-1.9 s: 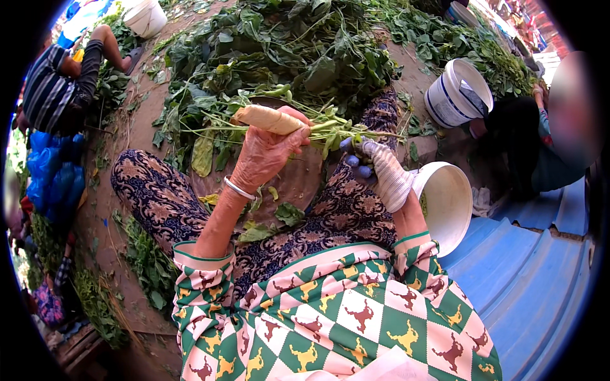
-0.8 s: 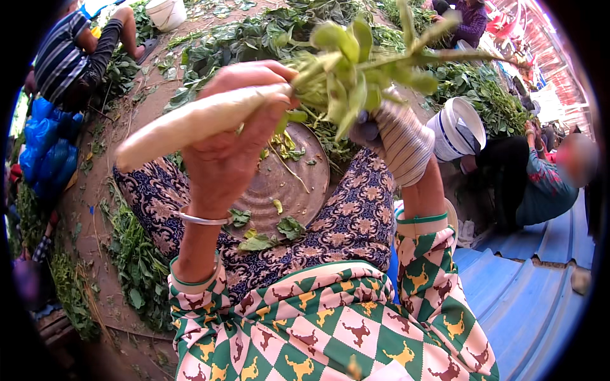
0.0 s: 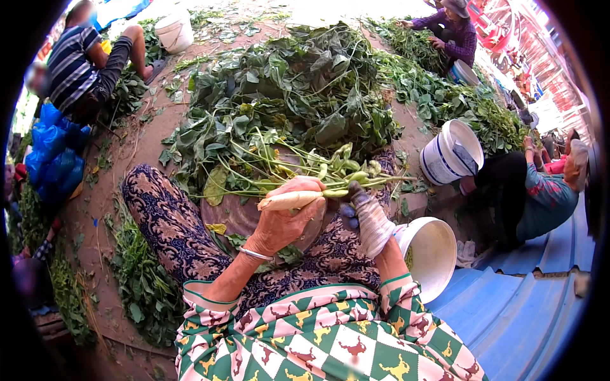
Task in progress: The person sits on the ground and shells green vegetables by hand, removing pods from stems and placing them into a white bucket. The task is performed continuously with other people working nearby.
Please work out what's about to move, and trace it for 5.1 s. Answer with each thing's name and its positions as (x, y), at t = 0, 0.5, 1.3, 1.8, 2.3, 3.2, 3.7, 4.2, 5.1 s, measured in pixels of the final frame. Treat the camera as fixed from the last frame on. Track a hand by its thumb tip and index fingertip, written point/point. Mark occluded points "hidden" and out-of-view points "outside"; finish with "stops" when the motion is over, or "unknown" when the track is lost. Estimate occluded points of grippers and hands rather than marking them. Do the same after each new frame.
small cutting tool with beige wrapped handle: (290, 200) (318, 214) (280, 204) (269, 201) (266, 201) (268, 200) (275, 206) (280, 207) (303, 185)
leafy soybean stalk with green pods: (310, 178) (303, 183) (300, 194) (300, 190) (300, 191) (300, 191) (305, 191) (307, 191) (313, 193)
left hand: (322, 200)/(321, 195) (324, 211)/(322, 201) (308, 212)/(305, 208) (299, 205)/(298, 201) (296, 204)/(296, 201) (299, 207)/(300, 204) (310, 214)/(309, 211) (310, 220)/(308, 215) (324, 199)/(320, 196)
right hand: (351, 183)/(343, 197) (338, 198)/(340, 210) (311, 232)/(312, 233) (309, 228)/(316, 226) (310, 229)/(316, 229) (322, 218)/(312, 225) (311, 218)/(319, 216) (318, 216)/(315, 222) (357, 230)/(347, 225)

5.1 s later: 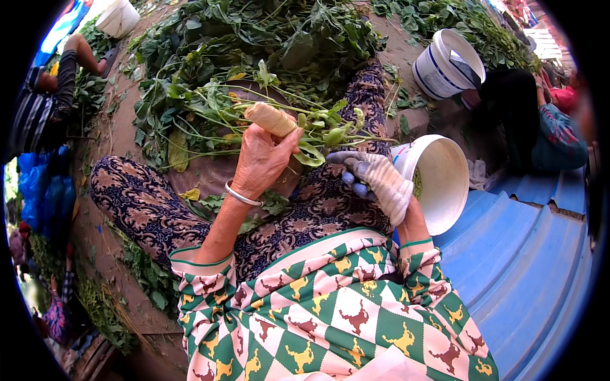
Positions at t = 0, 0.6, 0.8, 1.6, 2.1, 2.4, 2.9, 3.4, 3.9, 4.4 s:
small cutting tool with beige wrapped handle: (272, 119) (273, 147) (277, 153) (242, 147) (255, 146) (251, 153) (237, 150) (245, 140) (320, 112) (280, 113)
left hand: (301, 130)/(296, 128) (303, 148)/(301, 139) (300, 155)/(300, 146) (274, 145)/(277, 140) (288, 149)/(287, 145) (286, 154)/(283, 151) (274, 150)/(273, 148) (282, 148)/(281, 144) (320, 135)/(315, 125) (313, 130)/(314, 122)
right hand: (350, 160)/(337, 156) (422, 145)/(415, 145) (319, 140)/(313, 168) (295, 164)/(308, 159) (296, 157)/(302, 168) (300, 160)/(307, 162) (285, 151)/(283, 158) (295, 159)/(290, 170) (293, 161)/(296, 177) (293, 158)/(291, 173)

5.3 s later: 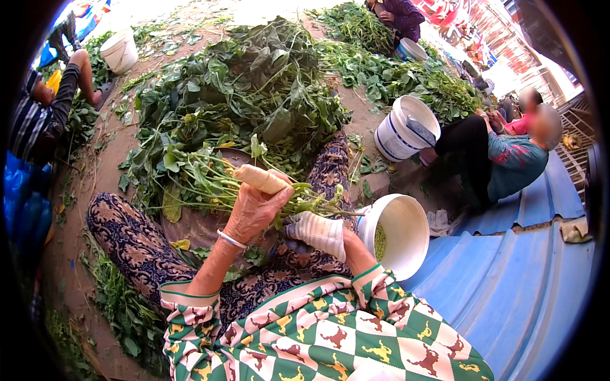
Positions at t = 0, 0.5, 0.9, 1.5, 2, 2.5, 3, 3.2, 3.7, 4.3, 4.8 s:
small cutting tool with beige wrapped handle: (262, 180) (279, 204) (252, 201) (254, 204) (274, 210) (254, 204) (210, 196) (249, 183) (256, 179) (254, 196) (250, 206)
leafy soybean stalk with green pods: (262, 190) (268, 195) (267, 196) (267, 197) (263, 199) (267, 193) (261, 201) (262, 206) (269, 204) (267, 195) (264, 197)
left hand: (296, 192)/(294, 187) (301, 208)/(299, 204) (283, 204)/(284, 198) (285, 211)/(282, 207) (293, 214)/(288, 207) (286, 211)/(285, 205) (247, 192)/(249, 186) (278, 196)/(277, 188) (284, 193)/(281, 190) (281, 204)/(279, 200) (284, 208)/(284, 202)
right hand: (286, 230)/(285, 238) (313, 195)/(305, 213) (305, 214)/(298, 222) (286, 228)/(297, 224) (291, 224)/(297, 225) (289, 212)/(288, 217) (292, 220)/(286, 231) (287, 222)/(284, 230) (293, 238)/(288, 236) (306, 206)/(291, 216) (295, 208)/(288, 207)

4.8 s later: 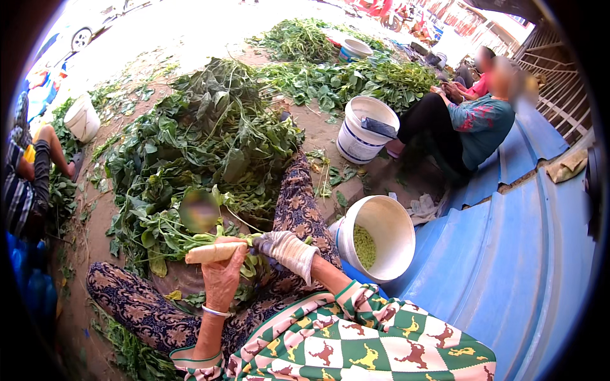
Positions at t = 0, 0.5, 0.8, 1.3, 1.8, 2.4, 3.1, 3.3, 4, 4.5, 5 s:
small cutting tool with beige wrapped handle: (215, 252) (211, 242) (214, 246) (220, 245) (213, 245) (204, 228) (192, 259) (187, 260) (192, 255) (185, 258) (174, 244)
left hand: (246, 247)/(244, 241) (236, 235)/(235, 229) (242, 243)/(241, 239) (246, 246)/(243, 243) (240, 245)/(238, 241) (228, 232)/(224, 230) (219, 251)/(217, 247) (212, 253)/(212, 249) (218, 253)/(216, 252) (209, 253)/(211, 249) (202, 241)/(199, 237)
right hand: (259, 243)/(253, 243) (256, 246)/(256, 248) (252, 255)/(264, 251) (254, 251)/(259, 253) (257, 245)/(256, 259) (261, 256)/(252, 261) (237, 259)/(241, 262) (237, 266)/(244, 259) (233, 261)/(243, 263) (237, 251)/(235, 262) (229, 251)/(234, 270)

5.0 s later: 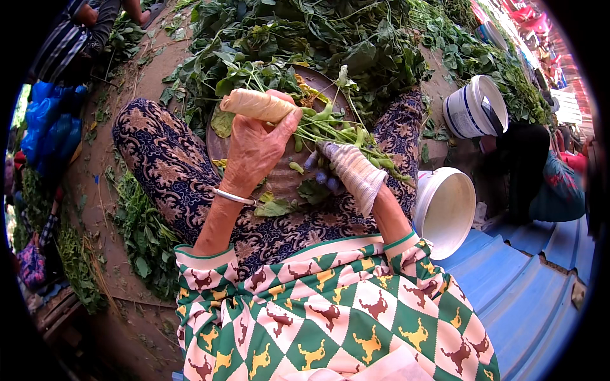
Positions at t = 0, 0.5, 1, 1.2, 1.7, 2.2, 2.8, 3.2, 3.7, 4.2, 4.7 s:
small cutting tool with beige wrapped handle: (260, 106) (254, 95) (240, 106) (247, 112) (245, 149) (236, 146) (229, 145) (230, 142) (235, 145) (239, 151) (227, 149)
leafy soybean stalk with green pods: (316, 125) (317, 126) (313, 127) (317, 129) (308, 129) (306, 129) (302, 127) (302, 128) (304, 125) (304, 125) (319, 133)
left hand: (299, 116)/(296, 110) (286, 106)/(284, 103) (279, 110)/(280, 107) (284, 118)/(284, 114) (280, 148)/(279, 139) (273, 147)/(271, 144) (265, 142)/(267, 137) (263, 139)/(264, 133) (269, 144)/(269, 138) (275, 148)/(273, 147) (268, 146)/(268, 143)
right hand: (318, 142)/(312, 166) (321, 152)/(313, 165) (326, 158)/(315, 157) (316, 188)/(299, 190) (305, 145)/(302, 162) (286, 171)/(293, 169) (286, 165)/(295, 159) (284, 162)/(289, 169) (294, 160)/(298, 161) (286, 159)/(296, 160) (287, 149)/(281, 163)

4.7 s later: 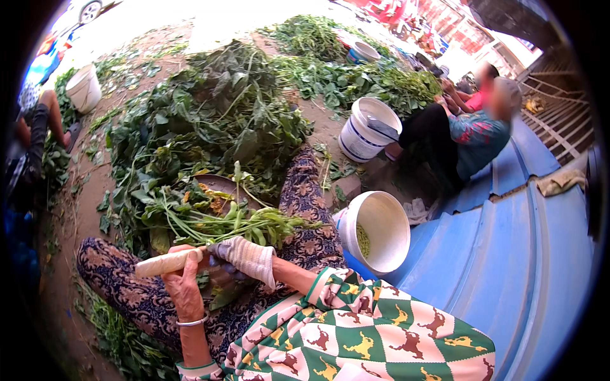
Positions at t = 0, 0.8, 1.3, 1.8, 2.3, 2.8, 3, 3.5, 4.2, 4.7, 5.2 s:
small cutting tool with beige wrapped handle: (169, 263) (172, 262) (178, 264) (185, 259) (191, 274) (225, 235) (230, 235) (198, 216) (250, 228) (249, 222) (253, 226)
leafy soybean stalk with green pods: (232, 227) (240, 220) (233, 224) (231, 225) (235, 223) (241, 219) (245, 219) (211, 202) (219, 220) (227, 210) (228, 216)
left hand: (197, 251)/(196, 249) (195, 256)/(194, 252) (207, 257)/(204, 253) (212, 255)/(210, 252) (220, 257)/(217, 250) (230, 240)/(229, 229) (227, 238)/(227, 230) (193, 217)/(189, 210) (276, 223)/(277, 219) (276, 219)/(274, 214) (284, 227)/(282, 223)
right hand: (213, 248)/(214, 261) (215, 252)/(213, 254) (222, 253)/(222, 250) (235, 255)/(227, 257) (330, 211)/(317, 214) (318, 230)/(318, 223) (319, 227)/(321, 220) (280, 209)/(277, 208) (298, 216)/(291, 215) (297, 229)/(291, 237) (283, 240)/(285, 241)

